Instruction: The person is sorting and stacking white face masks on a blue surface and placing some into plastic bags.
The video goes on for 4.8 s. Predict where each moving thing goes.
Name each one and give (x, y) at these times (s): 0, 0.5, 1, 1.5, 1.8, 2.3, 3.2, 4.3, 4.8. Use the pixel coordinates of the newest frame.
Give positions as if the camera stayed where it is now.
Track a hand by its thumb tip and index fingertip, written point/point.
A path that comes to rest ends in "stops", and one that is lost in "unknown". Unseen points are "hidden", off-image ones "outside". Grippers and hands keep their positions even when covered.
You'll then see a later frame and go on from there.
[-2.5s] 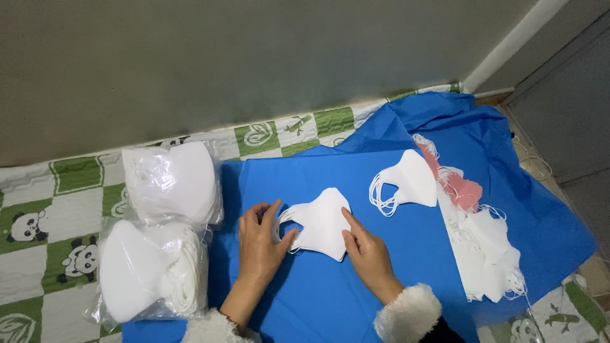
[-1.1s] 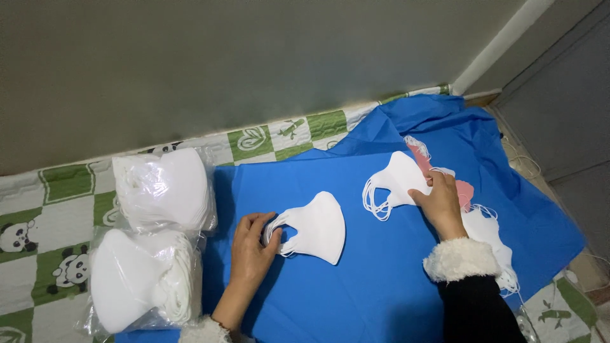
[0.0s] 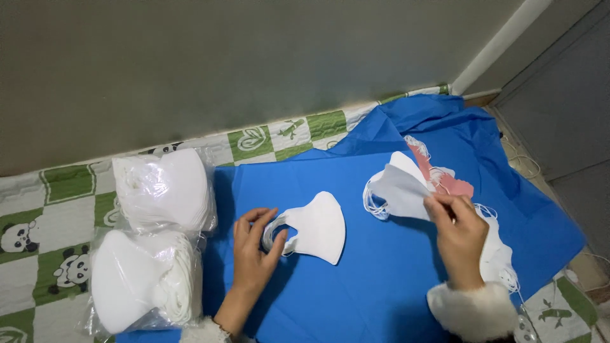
white face mask: (404, 193) (333, 237) (330, 230) (315, 229) (316, 229) (322, 224) stops
white face mask: (405, 164) (405, 164) (405, 164) (405, 164) (405, 164) (405, 164) (406, 176) (418, 202) (429, 205)
left hand: (287, 234)/(277, 212) (286, 242)/(291, 226) (276, 237)/(279, 223) (277, 232)/(274, 214) (275, 233)/(275, 221) (284, 232)/(272, 213) (286, 234)/(272, 214) (287, 234)/(272, 213) (287, 233)/(270, 206)
right hand: (426, 203)/(431, 197) (362, 243)/(366, 214) (355, 241)/(355, 214) (340, 240)/(335, 219) (339, 241)/(334, 220) (414, 192)/(425, 176) (409, 194)/(423, 167) (432, 212)/(438, 195) (444, 217)/(448, 212)

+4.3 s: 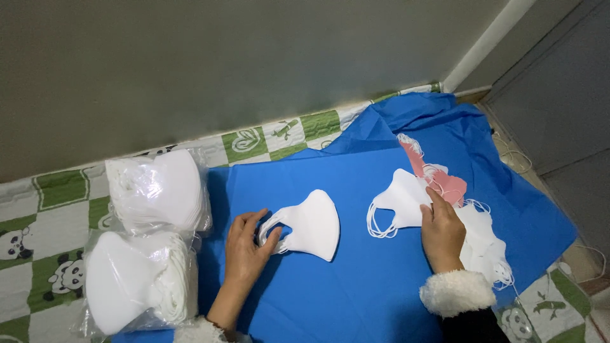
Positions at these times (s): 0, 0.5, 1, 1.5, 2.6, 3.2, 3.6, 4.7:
white face mask: (405, 198) (412, 200) (334, 243) (308, 227) (302, 224) (302, 224) (302, 224) hidden
white face mask: hidden hidden (407, 200) (407, 200) (405, 199) (382, 228) (329, 238) (311, 229)
left hand: (280, 233)/(266, 212) (281, 232)/(263, 206) (298, 260)/(303, 240) (264, 233)/(263, 221) (278, 234)/(264, 212) (291, 252)/(280, 210) (281, 244)/(283, 245) (270, 233)/(270, 218)
right hand: (424, 208)/(430, 191) (435, 213)/(440, 208) (368, 251)/(367, 231) (334, 237)/(333, 210) (418, 206)/(433, 187) (409, 240)/(403, 211) (352, 249)/(352, 221) (331, 240)/(330, 217)

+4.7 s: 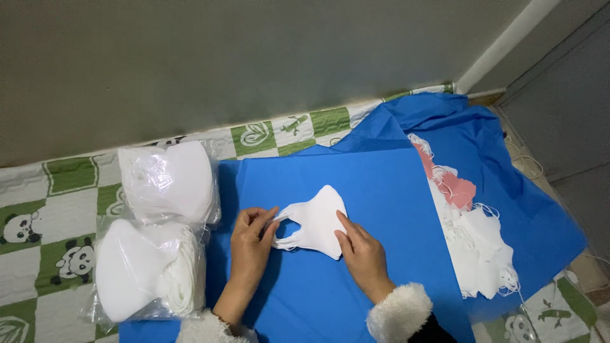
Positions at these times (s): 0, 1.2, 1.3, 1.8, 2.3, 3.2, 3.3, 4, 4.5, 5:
bunch of white face masks: hidden (483, 245) (483, 245) (483, 245) (476, 248) (535, 228) (549, 225) (438, 243) (408, 195) (410, 188)
left hand: (277, 226)/(277, 211) (289, 231)/(283, 215) (286, 232)/(280, 217) (278, 232)/(273, 214) (279, 232)/(274, 215) (282, 230)/(275, 216) (282, 231)/(276, 215) (286, 234)/(282, 216) stops
right hand: (337, 235)/(338, 212) (508, 257)/(521, 267) (505, 255)/(515, 264) (461, 258)/(474, 259) (449, 262)/(462, 260) (517, 248)/(521, 236) (526, 251)/(526, 227) (432, 249)/(409, 236) (402, 181)/(369, 154) (411, 189)/(417, 177)

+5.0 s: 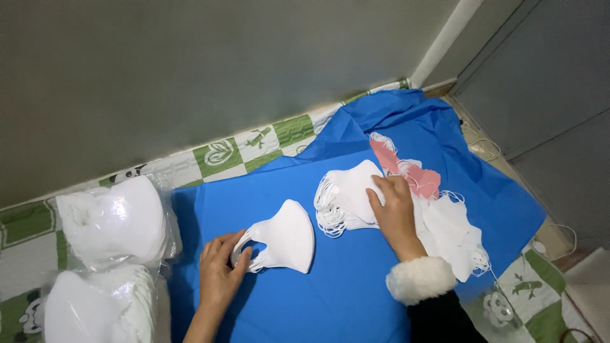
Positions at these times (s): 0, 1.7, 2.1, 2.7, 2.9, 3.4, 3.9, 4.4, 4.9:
white face mask: (360, 188) (360, 188) (360, 188) (361, 189) (360, 189) (333, 230) (274, 256) (261, 252) (259, 252)
left hand: (251, 252)/(244, 233) (249, 252)/(243, 234) (250, 252)/(244, 235) (251, 252)/(243, 233) (251, 253)/(242, 232) (248, 258)/(233, 223) (238, 258)/(241, 246) (234, 253)/(233, 242) (233, 250)/(234, 241)
right hand: (369, 192)/(373, 179) (547, 309)/(555, 309) (403, 209)/(411, 190) (364, 195)/(376, 170) (366, 196)/(381, 165) (351, 236)/(348, 219) (311, 245)/(300, 224) (301, 241)/(297, 221) (301, 241)/(298, 222)

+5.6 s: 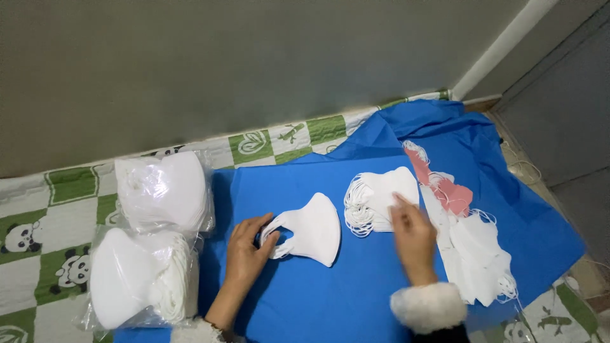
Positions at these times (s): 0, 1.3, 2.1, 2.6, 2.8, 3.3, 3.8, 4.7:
white face mask: (392, 193) (394, 194) (316, 236) (308, 231) (308, 232) (311, 224) stops
white face mask: hidden hidden (394, 197) (394, 197) (394, 197) (394, 197) (393, 195) (334, 243)
left hand: (278, 237)/(271, 217) (280, 235)/(269, 215) (271, 237)/(276, 230) (271, 236)/(268, 222) (272, 239)/(269, 221) (275, 236)/(270, 218) (278, 235)/(270, 219) (308, 276)/(294, 221)
right hand: (389, 213)/(393, 198) (399, 205)/(413, 184) (346, 241)/(349, 209) (335, 236)/(333, 213) (334, 236)/(330, 216) (373, 221)/(373, 204) (397, 206)/(416, 194) (369, 253)/(372, 221)

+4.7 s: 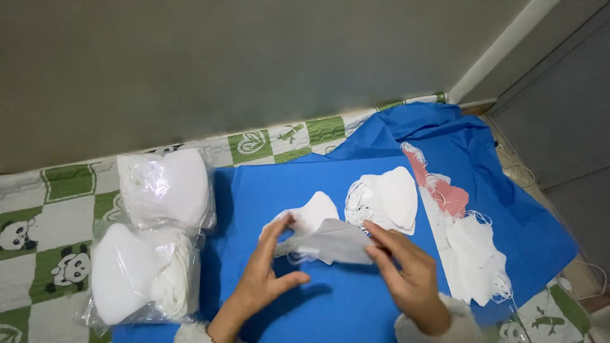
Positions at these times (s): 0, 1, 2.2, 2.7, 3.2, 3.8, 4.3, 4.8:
white face mask: (334, 242) (310, 229) (316, 231) stops
white face mask: (393, 197) (393, 197) (393, 197) (388, 196) (388, 197) (390, 198) (398, 202) (325, 215)
left hand: (309, 275)/(293, 222) (279, 242)/(267, 219) (277, 237)/(265, 219) (277, 238)/(265, 219) (278, 239)/(266, 220) (279, 239)/(267, 221) (278, 236)/(267, 218) (258, 225)/(261, 213)
right hand: (368, 251)/(370, 220) (333, 236)/(330, 215) (391, 212)/(417, 187) (391, 212)/(408, 192) (392, 211)/(413, 188) (401, 215)/(406, 197) (413, 224)/(426, 198) (343, 233)/(342, 208)

